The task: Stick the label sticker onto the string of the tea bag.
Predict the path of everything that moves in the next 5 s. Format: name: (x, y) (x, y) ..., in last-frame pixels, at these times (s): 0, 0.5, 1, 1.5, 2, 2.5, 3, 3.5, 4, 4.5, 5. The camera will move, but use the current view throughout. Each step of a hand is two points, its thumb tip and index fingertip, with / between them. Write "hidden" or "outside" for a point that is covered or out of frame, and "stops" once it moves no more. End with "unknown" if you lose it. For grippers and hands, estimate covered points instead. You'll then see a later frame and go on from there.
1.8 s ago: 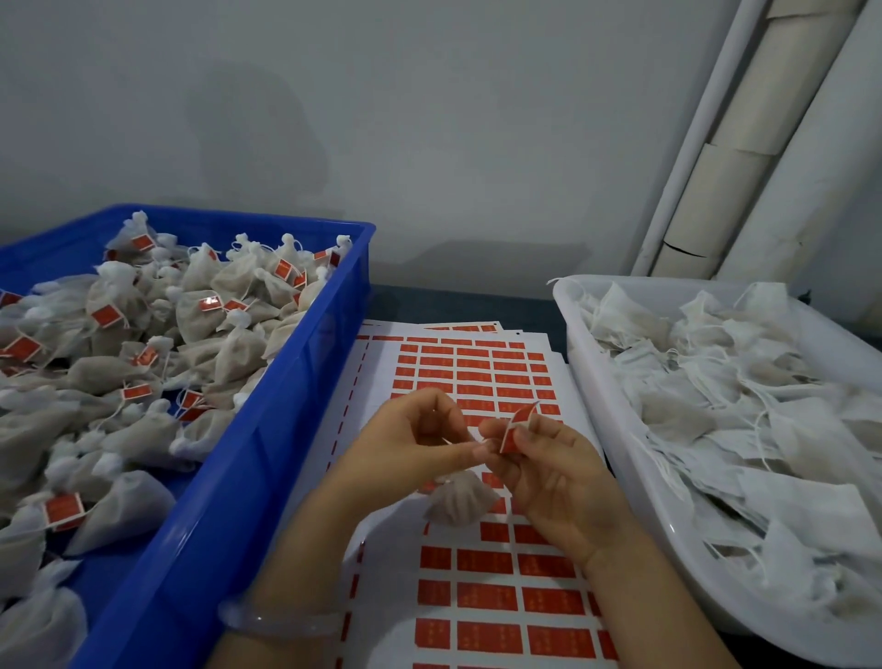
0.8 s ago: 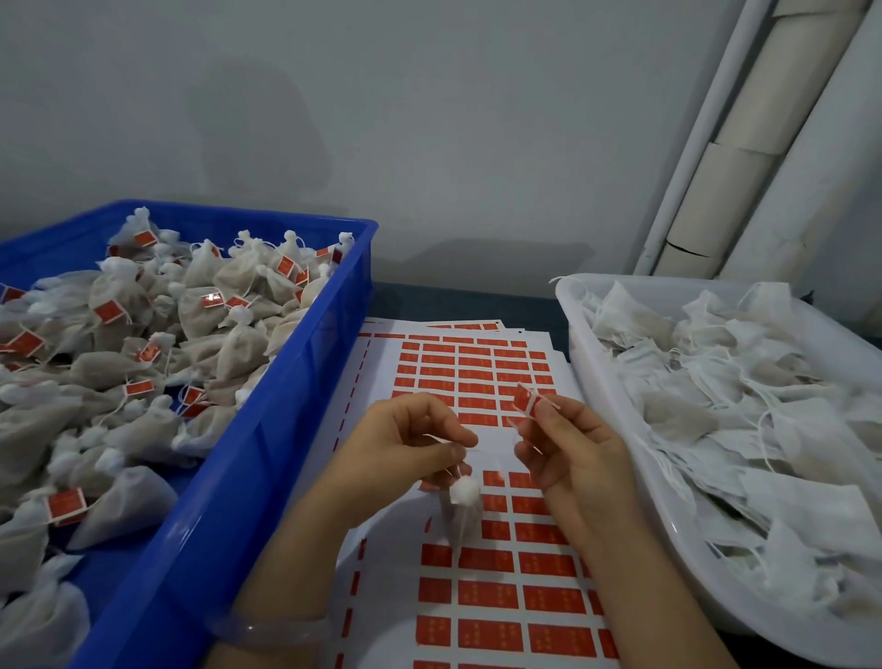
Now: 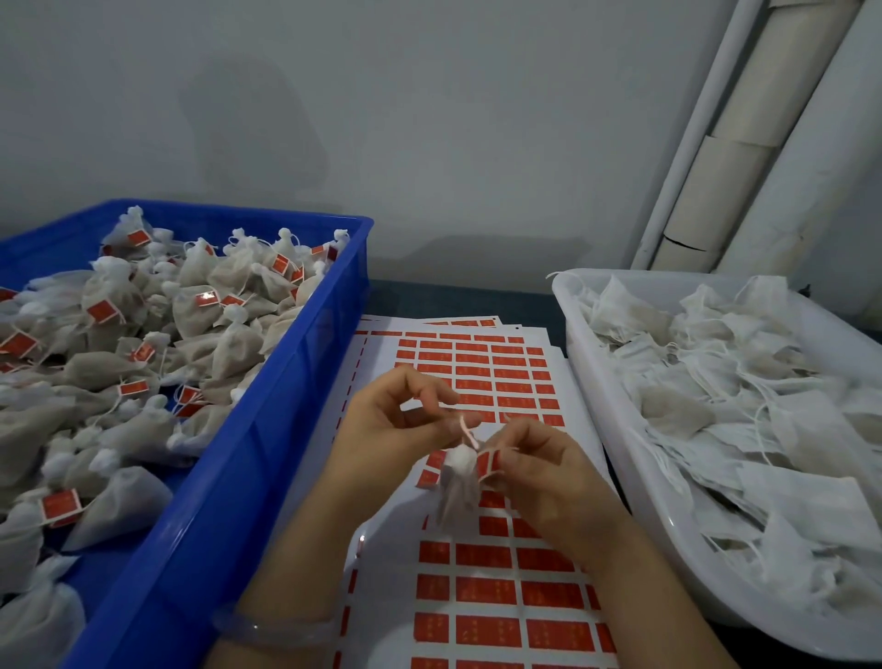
white drawstring tea bag: (458, 490) (447, 509) (456, 510) (459, 520) (460, 521) (461, 519) (459, 518) (459, 521) (457, 513) stops
red label sticker: (487, 465) (469, 509) (488, 462) (475, 433) (473, 434) (475, 433) (468, 418) (466, 419) (484, 423) (481, 421) (481, 410)
left hand: (461, 420)/(449, 415) (453, 414)/(444, 418) (481, 441)/(485, 408) (494, 459)/(508, 407) (493, 461)/(503, 408) (494, 452)/(500, 384) (481, 433)/(479, 389) (481, 428)/(470, 384) (475, 415)/(478, 404) stops
right hand: (477, 446)/(479, 458) (463, 486)/(460, 493) (485, 445)/(490, 453) (485, 428)/(488, 420) (483, 426)/(489, 421) (486, 419)/(501, 408) (486, 419)/(491, 409) (481, 420)/(482, 419) (495, 427)/(482, 415) (491, 425)/(480, 410) (491, 421)/(491, 406)

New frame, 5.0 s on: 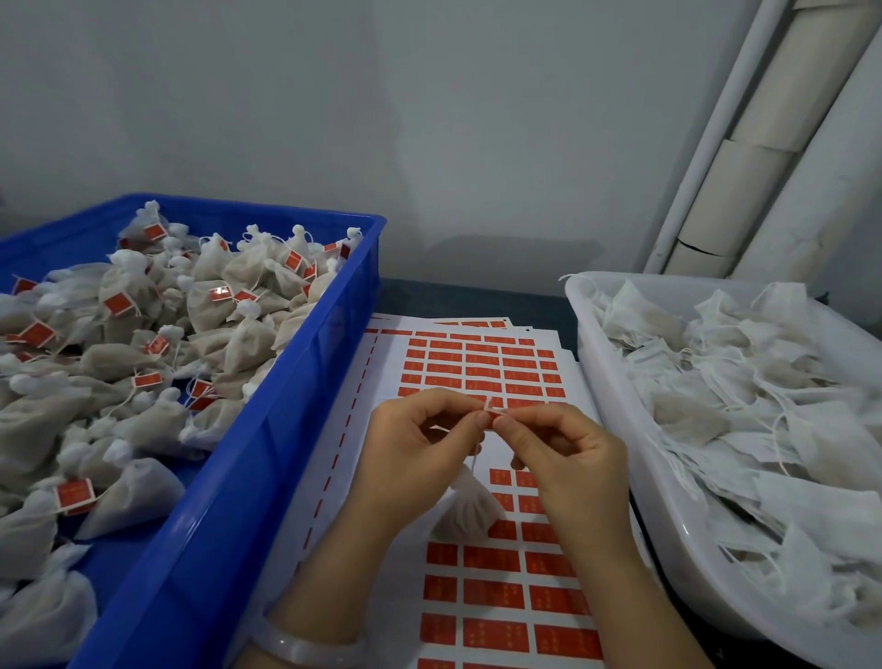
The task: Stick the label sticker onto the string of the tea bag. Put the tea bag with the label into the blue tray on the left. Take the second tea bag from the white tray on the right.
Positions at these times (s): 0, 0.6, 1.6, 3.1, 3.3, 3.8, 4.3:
white drawstring tea bag: (469, 509) (469, 510) (466, 514) (210, 436) stops
left hand: (490, 414)/(495, 405) (487, 416)/(491, 411) (480, 418)/(487, 421) (520, 486)/(492, 447) (526, 515)/(494, 450) (521, 504)/(493, 441) (521, 502)/(491, 433)
right hand: (503, 422)/(503, 407) (500, 414)/(511, 395) (480, 431)/(481, 418) (493, 272)/(515, 241) (613, 311)/(622, 306) (613, 376)/(598, 373) (619, 349)/(611, 352)

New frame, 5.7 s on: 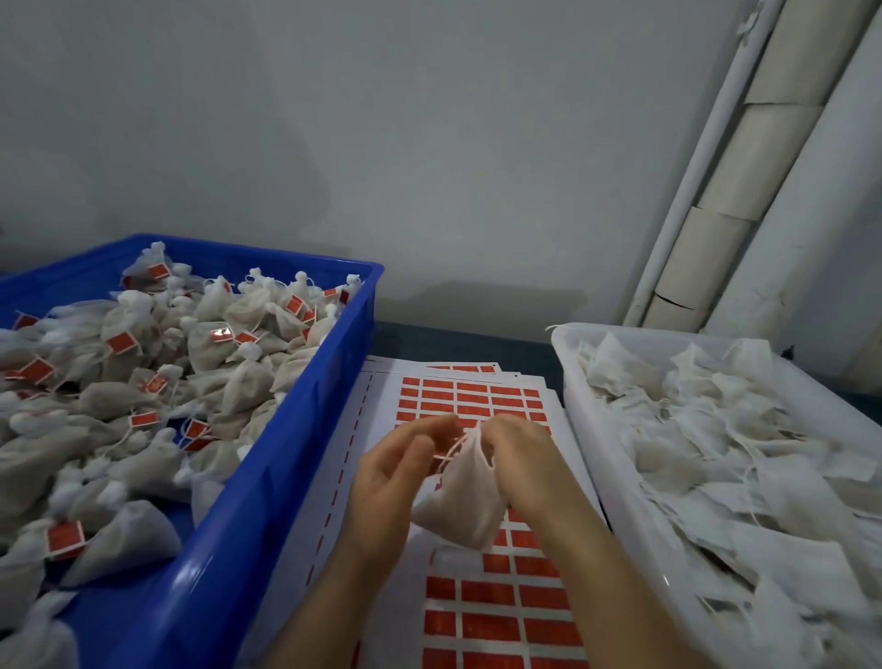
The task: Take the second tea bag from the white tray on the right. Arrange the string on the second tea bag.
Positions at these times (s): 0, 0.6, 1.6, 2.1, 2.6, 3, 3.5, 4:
white drawstring tea bag: (463, 499) (475, 513) (474, 502) (475, 507) (464, 505) (452, 511) (445, 476) (492, 509)
left hand: (445, 427)/(461, 418) (459, 463)/(466, 457) (393, 419)/(407, 428) (414, 419)/(430, 407) (474, 471)/(469, 448) (426, 452)/(449, 446) (438, 471)/(459, 448) (437, 471)/(442, 475)
right hand: (485, 427)/(479, 451) (479, 440)/(472, 457) (456, 458)/(462, 467) (468, 448)/(472, 449) (509, 439)/(494, 438) (475, 470)/(471, 456) (441, 503)/(439, 496) (454, 491)/(459, 497)

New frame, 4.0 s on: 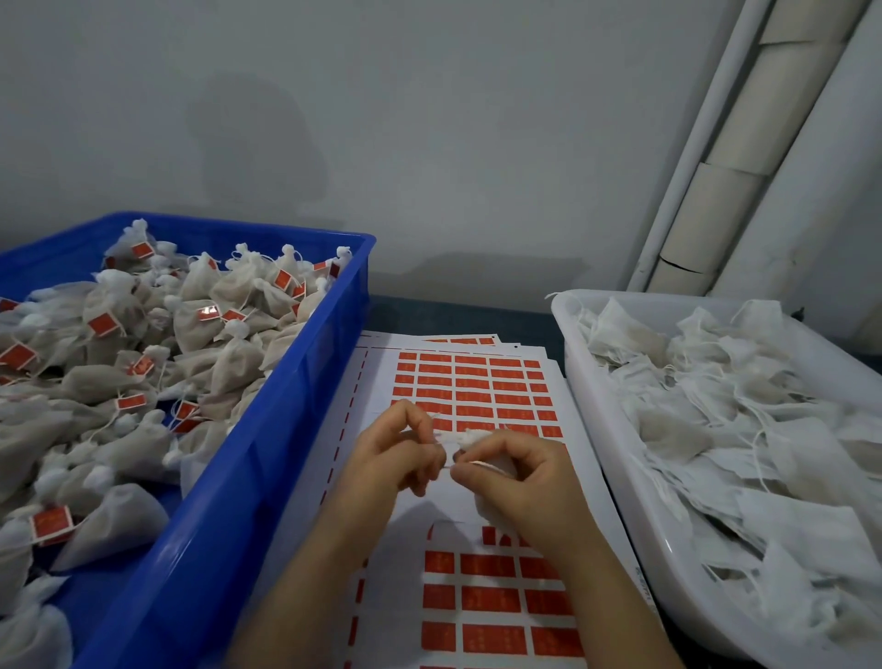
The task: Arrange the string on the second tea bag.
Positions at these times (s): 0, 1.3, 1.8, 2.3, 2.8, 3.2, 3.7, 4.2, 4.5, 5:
white drawstring tea bag: (489, 483) (466, 479) (444, 476) (449, 495) (455, 514) (456, 508) (461, 501) (466, 521) (465, 510) (466, 512)
left hand: (432, 446)/(436, 449) (454, 454)/(468, 450) (443, 432)/(457, 435) (449, 453)/(476, 433) (443, 456)/(481, 417) (454, 447)/(477, 424) (468, 449)/(473, 453) (476, 464)/(481, 468) (466, 448)/(480, 445) (461, 448)/(463, 437)
right hand: (449, 465)/(453, 472) (447, 447)/(445, 452) (440, 452)/(436, 455) (457, 455)/(435, 441) (454, 457)/(432, 456) (458, 455)/(442, 441) (476, 442)/(460, 436) (466, 454)/(451, 454) (472, 449)/(455, 434) (468, 445)/(453, 427)

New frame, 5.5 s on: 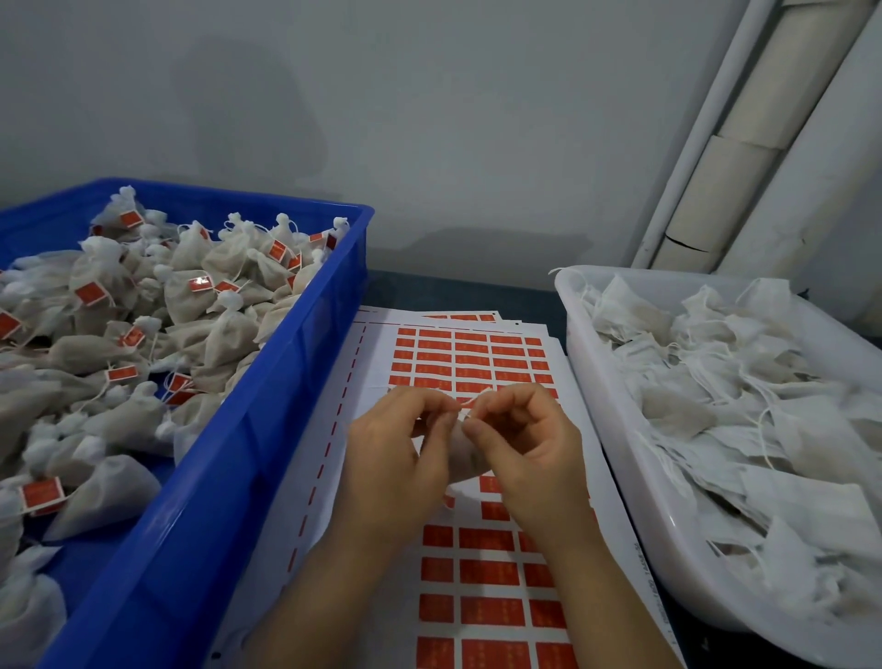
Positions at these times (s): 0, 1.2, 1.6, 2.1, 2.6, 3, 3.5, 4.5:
white drawstring tea bag: (464, 452) (443, 468) (446, 475) (466, 486) (478, 474) (477, 455) (479, 470) (474, 466)
left hand: (456, 410)/(465, 406) (439, 411)/(418, 411) (443, 411)/(427, 409) (466, 410)/(479, 435) (481, 447)/(480, 434) (468, 423)/(451, 380) (468, 456)/(463, 438) (473, 427)/(467, 404)
right hand: (460, 422)/(475, 409) (459, 429)/(452, 401) (452, 427)/(454, 416) (477, 410)/(474, 396) (486, 395)/(485, 385) (481, 396)/(480, 388) (471, 400)/(478, 389) (469, 400)/(476, 385)

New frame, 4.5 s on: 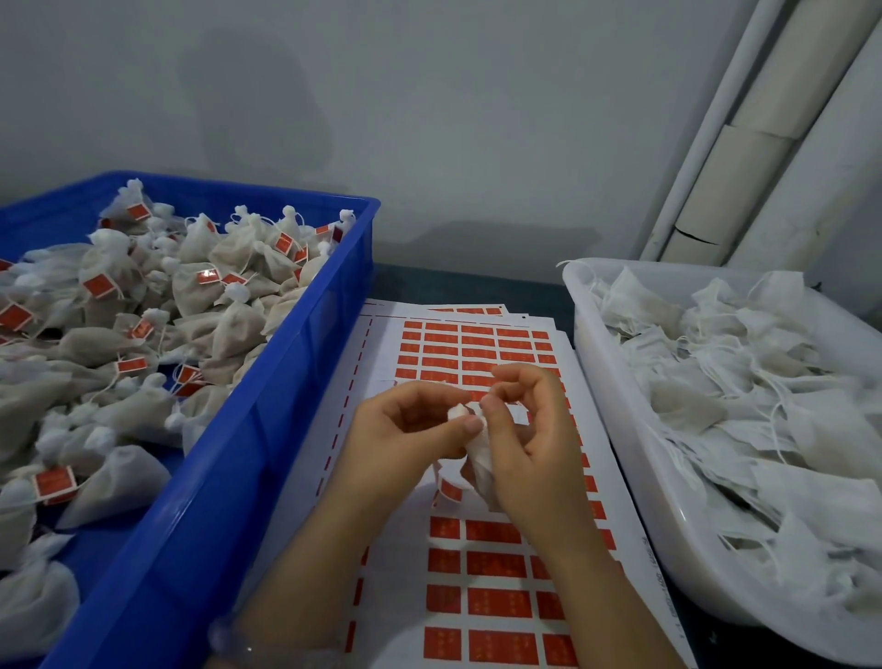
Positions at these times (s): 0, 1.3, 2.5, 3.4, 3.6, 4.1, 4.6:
white drawstring tea bag: (481, 458) (476, 478) (474, 454) (461, 467) (456, 465) (448, 478) (462, 480)
left hand: (481, 419)/(474, 397) (464, 438)/(481, 430) (457, 421)/(469, 409) (457, 412)/(471, 401) (450, 418)/(469, 408) (458, 420)/(466, 426) (463, 421)/(470, 431)
right hand: (476, 392)/(483, 377) (486, 392)/(496, 383) (514, 393)/(493, 386) (463, 415)/(467, 396) (470, 409)/(468, 402) (468, 404)/(466, 410) (471, 410)/(464, 414)

